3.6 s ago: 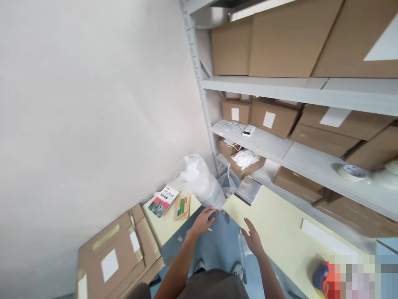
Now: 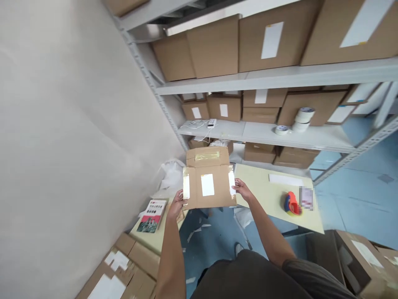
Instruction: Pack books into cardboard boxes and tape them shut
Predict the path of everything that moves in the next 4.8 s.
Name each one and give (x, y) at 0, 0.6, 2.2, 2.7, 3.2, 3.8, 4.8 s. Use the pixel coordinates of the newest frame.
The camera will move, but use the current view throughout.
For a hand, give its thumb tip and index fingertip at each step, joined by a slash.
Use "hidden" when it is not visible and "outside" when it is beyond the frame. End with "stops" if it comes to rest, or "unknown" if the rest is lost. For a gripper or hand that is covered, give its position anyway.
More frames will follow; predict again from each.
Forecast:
small cardboard box with white labels: (208, 179) (239, 168) (268, 169) (259, 173) (260, 172) (259, 171) (256, 177)
left hand: (187, 202)/(185, 191) (218, 180)/(219, 172) unknown
right hand: (231, 187)/(232, 183) (257, 184)/(260, 182) (282, 189)/(279, 190) unknown

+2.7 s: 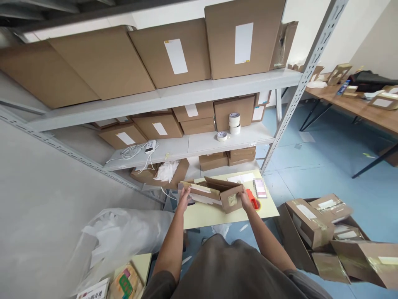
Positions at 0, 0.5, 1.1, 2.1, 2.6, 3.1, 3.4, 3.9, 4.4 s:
small cardboard box with white labels: (213, 194) (212, 197) (212, 195) (213, 200) (215, 202) (212, 200) (212, 201) (212, 200) (216, 202)
left hand: (191, 186)/(189, 184) (198, 195)/(195, 191) (197, 192)/(198, 183) (206, 193)/(202, 191) (202, 196)/(199, 190) unknown

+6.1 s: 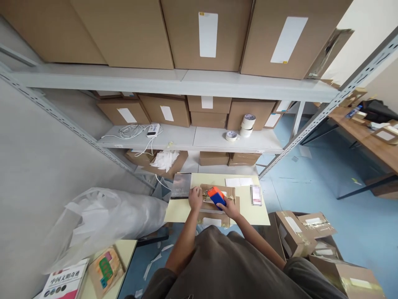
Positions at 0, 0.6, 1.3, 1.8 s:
orange and blue tape dispenser: (217, 197) (220, 197) (231, 197) (231, 196)
left hand: (201, 187)/(200, 187) (207, 180)/(208, 182) (190, 190)/(192, 193) unknown
right hand: (217, 203)/(218, 200) (220, 200)/(222, 202) (232, 199)/(237, 200) (231, 197)/(235, 199)

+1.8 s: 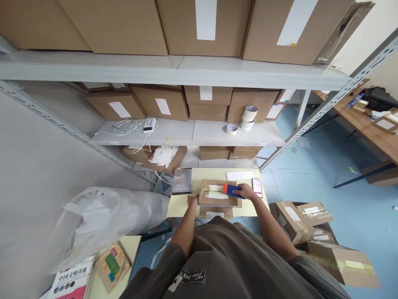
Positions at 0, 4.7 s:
small cardboard box with white labels: (218, 197) (219, 182)
orange and blue tape dispenser: (232, 190) (251, 201)
right hand: (233, 192)/(237, 194) (230, 201)/(232, 192)

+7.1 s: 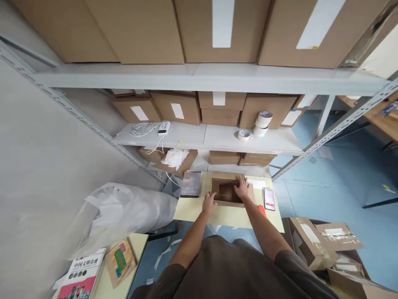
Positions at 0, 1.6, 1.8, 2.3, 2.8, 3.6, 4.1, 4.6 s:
dark plastic-wrapped book: (191, 184) (184, 176) (189, 173) (231, 179) (228, 188) (230, 188) stops
left hand: (215, 204)/(216, 194) (175, 185)/(175, 180) (180, 182)/(178, 176) (230, 193)/(224, 190) (227, 196)/(225, 202) (226, 202)/(223, 195) (204, 191)/(198, 184) (216, 214)/(219, 195)
right hand: (235, 186)/(238, 176) (189, 182)/(193, 178) (195, 179)/(200, 173) (238, 180)/(240, 173) (234, 182)/(233, 172) (235, 198)/(232, 193) (252, 199)/(252, 188) (245, 199)/(246, 190)

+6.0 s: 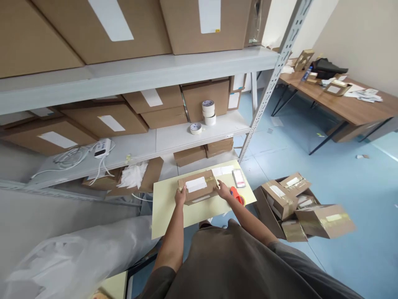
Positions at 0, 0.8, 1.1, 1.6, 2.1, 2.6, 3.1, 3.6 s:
orange and blue tape dispenser: (237, 196) (230, 186) (228, 182) (199, 188) (203, 193) (205, 187) stops
left hand: (185, 186)/(184, 189) (189, 187)/(181, 183) (188, 188)/(181, 184) (184, 186)/(181, 183) (201, 189)/(203, 186) (193, 180)/(198, 178) (182, 183)/(182, 179) (175, 192)/(174, 190)

